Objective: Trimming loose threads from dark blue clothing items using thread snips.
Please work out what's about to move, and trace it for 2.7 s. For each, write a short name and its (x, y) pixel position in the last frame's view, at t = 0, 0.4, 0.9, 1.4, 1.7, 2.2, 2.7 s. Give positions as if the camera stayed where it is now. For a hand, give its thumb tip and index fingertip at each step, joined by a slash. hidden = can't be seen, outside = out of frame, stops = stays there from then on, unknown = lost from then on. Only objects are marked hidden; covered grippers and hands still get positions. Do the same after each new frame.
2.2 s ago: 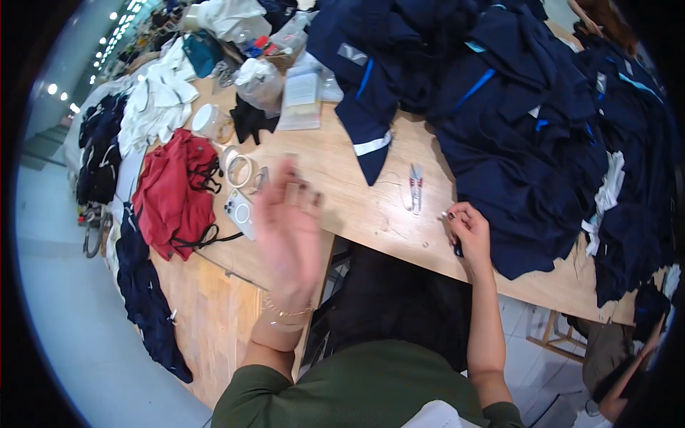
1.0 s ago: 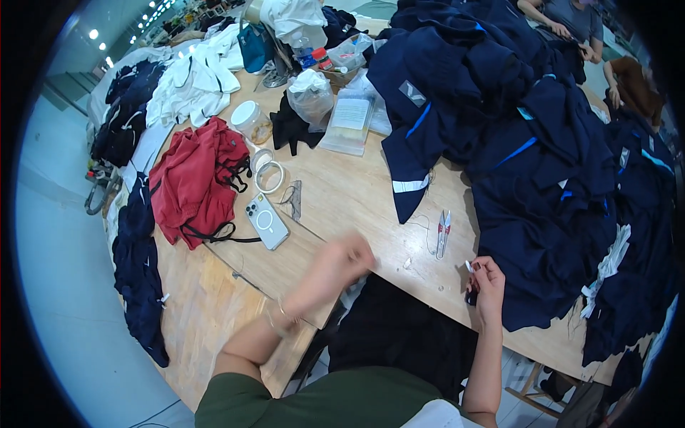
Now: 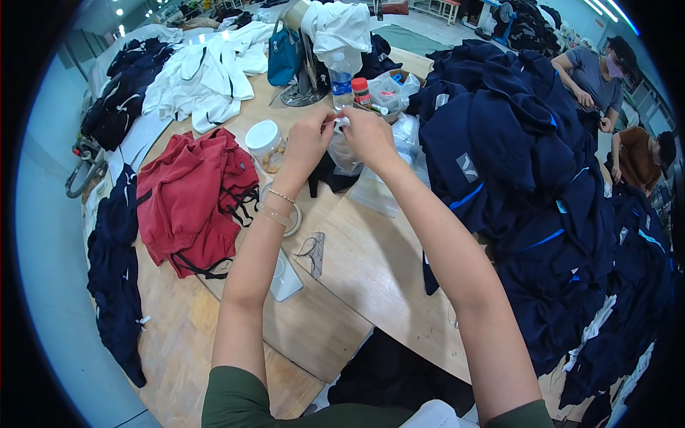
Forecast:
piece of white tissue: hidden hidden (330, 122) (333, 129) (327, 131) (324, 130) (330, 136)
left hand: (331, 123)/(331, 114) (328, 117)/(329, 115) (319, 116)/(321, 114) (324, 124)/(326, 124) (333, 130)/(336, 129) (327, 133)/(327, 127) (328, 138)/(331, 132)
right hand: (345, 125)/(344, 118) (344, 120)/(343, 117) (346, 125)/(345, 125) (345, 128)/(345, 127) (343, 131)/(343, 127) (345, 136)/(341, 130) (345, 139)/(343, 138)

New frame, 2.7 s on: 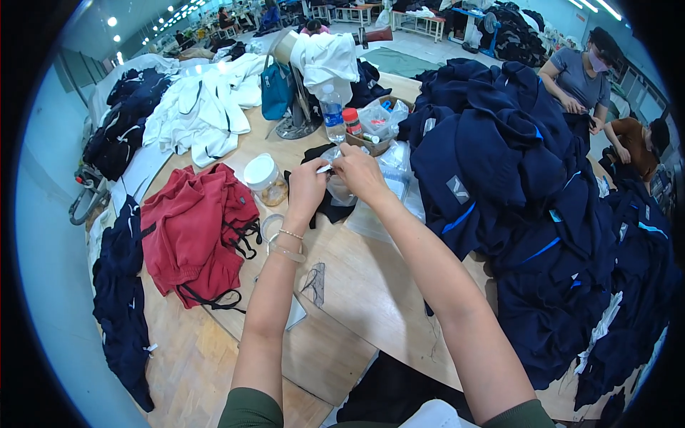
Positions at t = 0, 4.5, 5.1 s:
clear plastic bag with white tissue: (340, 183) (349, 171) (349, 171)
right hand: (338, 171)/(336, 169) (459, 360)/(464, 347) (458, 359)/(463, 347)

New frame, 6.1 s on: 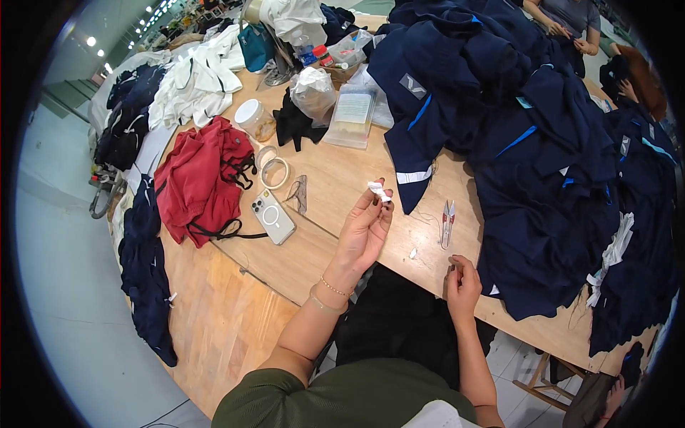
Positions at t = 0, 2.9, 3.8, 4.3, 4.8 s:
piece of white tissue: (379, 192) hidden hidden (379, 275) hidden

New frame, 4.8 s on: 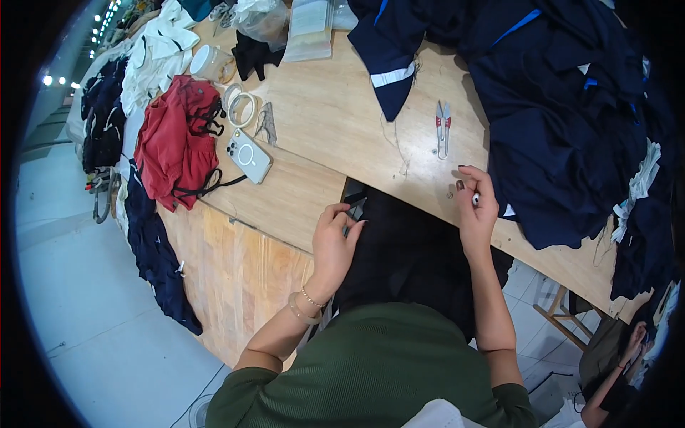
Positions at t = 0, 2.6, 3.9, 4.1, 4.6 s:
right hand: (460, 185)/(460, 171) (457, 186)/(447, 182) (426, 131)/(440, 112) (427, 129)/(445, 111) (439, 130)/(454, 114)

